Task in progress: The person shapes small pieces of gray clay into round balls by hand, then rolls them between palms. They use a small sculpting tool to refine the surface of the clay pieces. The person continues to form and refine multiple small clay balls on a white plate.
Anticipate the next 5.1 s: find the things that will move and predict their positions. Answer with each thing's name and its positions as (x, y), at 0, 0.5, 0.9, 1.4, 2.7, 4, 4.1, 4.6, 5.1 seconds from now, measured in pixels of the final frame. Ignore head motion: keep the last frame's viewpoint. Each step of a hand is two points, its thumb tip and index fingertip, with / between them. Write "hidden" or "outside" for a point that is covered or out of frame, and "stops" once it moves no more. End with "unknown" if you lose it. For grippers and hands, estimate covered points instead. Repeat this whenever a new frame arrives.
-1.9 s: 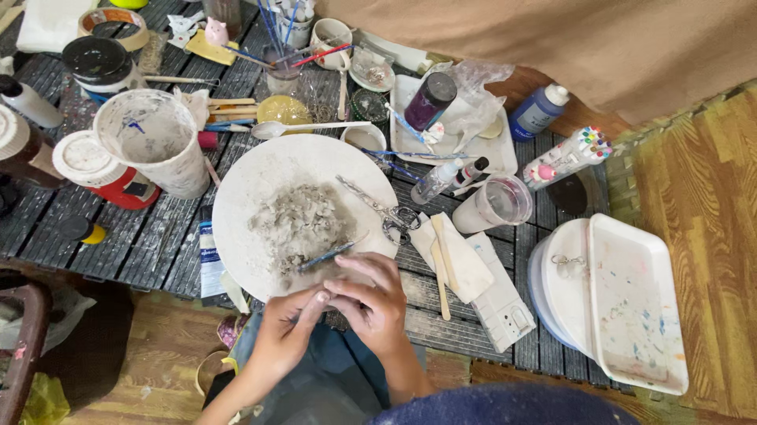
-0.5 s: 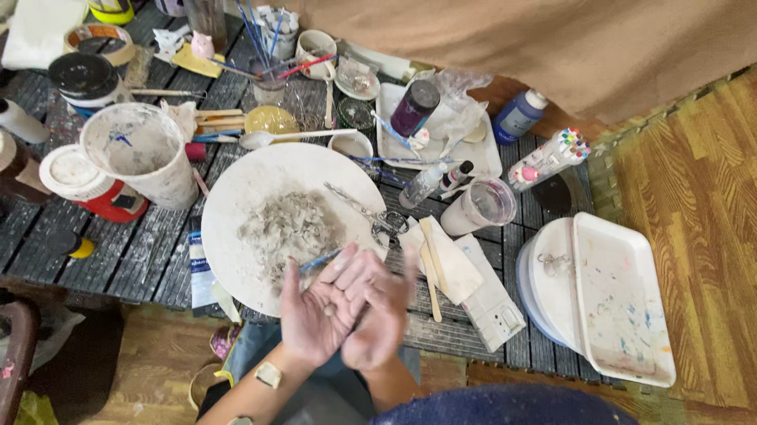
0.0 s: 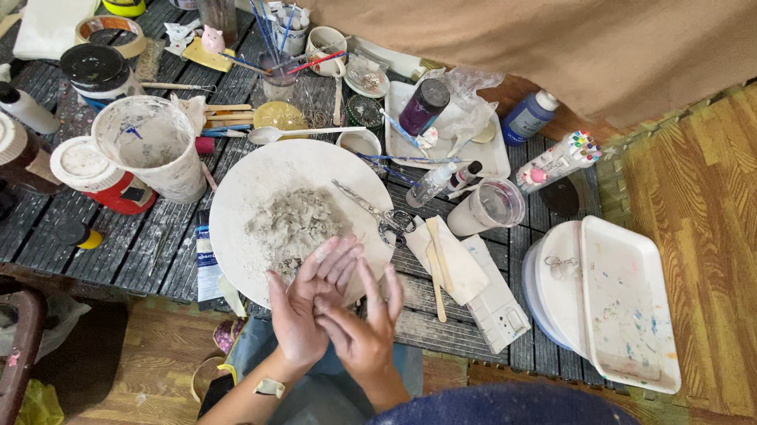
small gray clay ball: (339, 310) (360, 312) (355, 311) (349, 312) (353, 310) (346, 320) stops
left hand: (264, 271)/(336, 239) (317, 302)/(345, 275) (345, 329)/(350, 315) (339, 329)/(344, 311) (344, 333)/(348, 310) (347, 325)/(341, 311) (347, 319)/(339, 309) (337, 332)/(343, 309) (337, 335)/(343, 309)
right hand: (318, 316)/(322, 301) (368, 318)/(373, 305) (358, 323)/(355, 304) (349, 322)/(347, 309) (350, 321)/(360, 293) (359, 319)/(347, 313) (354, 321)/(344, 314) stops

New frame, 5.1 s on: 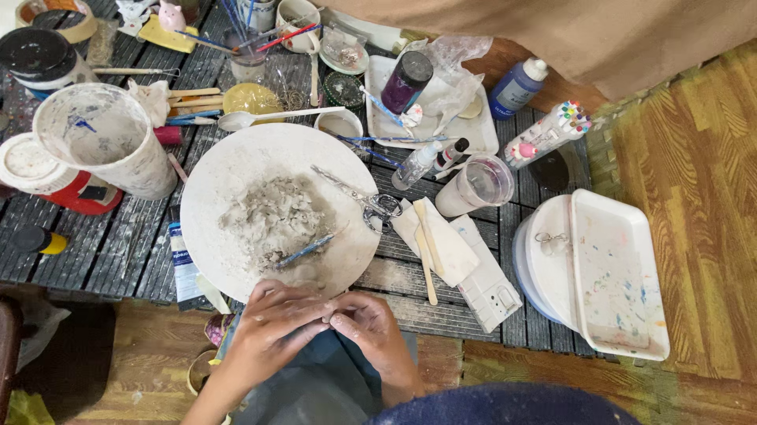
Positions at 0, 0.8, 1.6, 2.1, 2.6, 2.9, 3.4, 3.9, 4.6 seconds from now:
small gray clay ball: (328, 318) (276, 296) (298, 288) (292, 288) (293, 288) (287, 288) (295, 296) (284, 295) (234, 286)
dark blue paintbrush with orange bristles: (370, 151) (372, 145) (380, 290) (377, 306) (381, 309) (378, 317) (384, 303) (407, 187) (376, 129)
left hand: (322, 331)/(326, 304) (271, 304)/(269, 288) (290, 296)/(288, 283) (285, 296)/(283, 285) (285, 296)/(282, 285) (279, 295)/(276, 283) (290, 302)/(289, 290) (281, 299)/(288, 287) (219, 281)/(229, 275)
right hand: (335, 317)/(331, 309) (366, 145)/(368, 138) (434, 289)/(423, 283) (434, 306)/(420, 298) (438, 319)/(424, 306) (435, 326)/(421, 311) (440, 297)/(426, 292) (437, 196)/(434, 189) (364, 125)/(368, 127)

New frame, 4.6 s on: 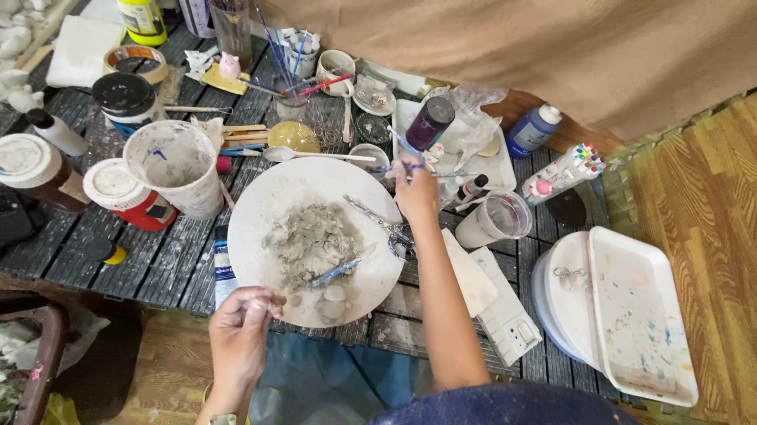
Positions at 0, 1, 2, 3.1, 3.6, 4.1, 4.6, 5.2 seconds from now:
small gray clay ball: (272, 306) (381, 345) (386, 335) (383, 341) hidden hidden hidden (391, 291)
left hand: (260, 300)/(268, 295) (376, 352)/(376, 341) (379, 343)/(383, 328) (376, 348)/(374, 336) (337, 333)/(334, 322) (267, 250)/(264, 235) (266, 253)/(264, 239) (275, 253)/(272, 242)
right hand: (397, 163)/(400, 164) (384, 349)/(394, 338) (395, 347)/(396, 330) (383, 346)/(387, 334) (387, 339)/(385, 334) (409, 301)/(400, 281) (393, 294)/(384, 281) (392, 291)/(383, 280)

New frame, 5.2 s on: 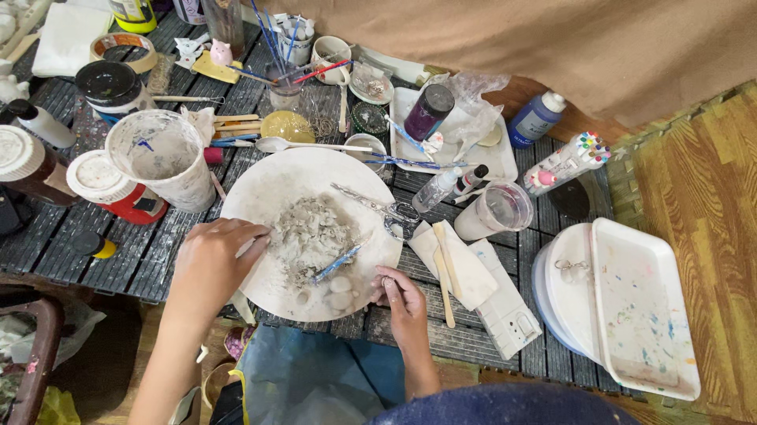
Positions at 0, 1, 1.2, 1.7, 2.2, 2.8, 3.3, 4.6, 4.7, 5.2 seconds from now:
small gray clay ball: (386, 281) (379, 293) (372, 307) (360, 317) hidden hidden hidden (398, 292) stops
left hand: (265, 243)/(262, 232) (326, 313)/(324, 307) (357, 329)/(356, 316) (361, 328)/(355, 308) (311, 273)/(363, 262) (305, 305)/(364, 252) (314, 294)/(383, 260) (284, 244)/(275, 210) (289, 246)/(277, 206) (311, 235)/(294, 220)
right hand: (387, 281)/(377, 269) (382, 297)/(380, 285) (376, 310)/(374, 300) (368, 320)/(363, 318) (352, 330)/(347, 306) (345, 418)/(350, 302) (337, 296)/(383, 253) (395, 301)/(398, 287) stops

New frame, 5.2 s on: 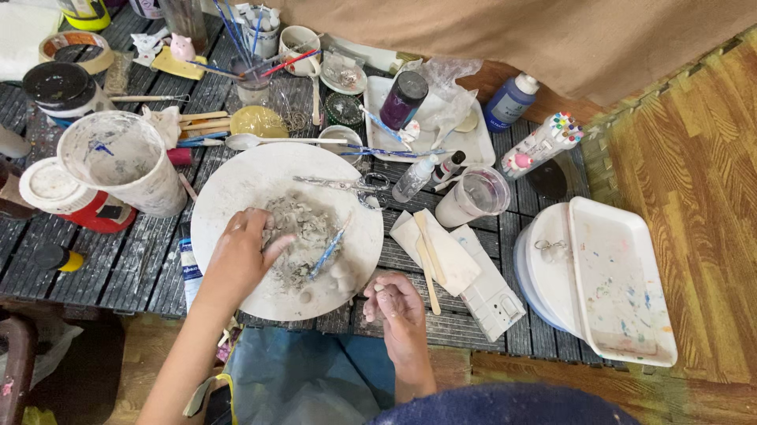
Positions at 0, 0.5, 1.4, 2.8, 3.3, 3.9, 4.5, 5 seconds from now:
small gray clay ball: (378, 287) (377, 289) (353, 316) (349, 309) (352, 309) (342, 316) (348, 321) (353, 315)
left hand: (285, 235)/(266, 220) (283, 234)/(262, 207) (343, 329)/(345, 318) (343, 324)/(348, 304) (344, 321)/(351, 304) (343, 325)/(324, 292) (346, 333)/(330, 293) (298, 296)/(270, 258)
right hand: (381, 294)/(377, 285) (378, 295)/(375, 282) (365, 322)/(350, 311) (353, 322)/(345, 310) (356, 321)/(348, 314) (349, 323)/(348, 318) (353, 326)/(349, 317) (354, 320)/(349, 309)

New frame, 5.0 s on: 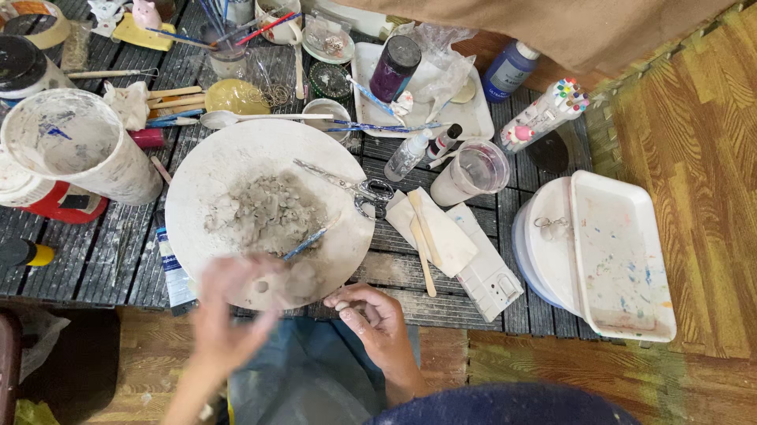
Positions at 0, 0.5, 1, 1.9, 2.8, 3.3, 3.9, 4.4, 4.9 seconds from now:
left hand: (282, 289)/(246, 253) (245, 227)/(226, 193) (255, 251)/(229, 204) (339, 319)/(339, 302) (334, 327)/(337, 301) (336, 324)/(343, 297) (338, 327)/(338, 301) (334, 339)/(333, 305) (334, 330)/(336, 303)
right hand: (343, 311)/(338, 299) (344, 308)/(339, 297) (346, 309)/(342, 300) (350, 307)/(342, 304) (344, 309)/(341, 310) (343, 313)/(343, 306) (347, 313)/(344, 305) (346, 315)/(341, 315) (347, 315)/(338, 310)

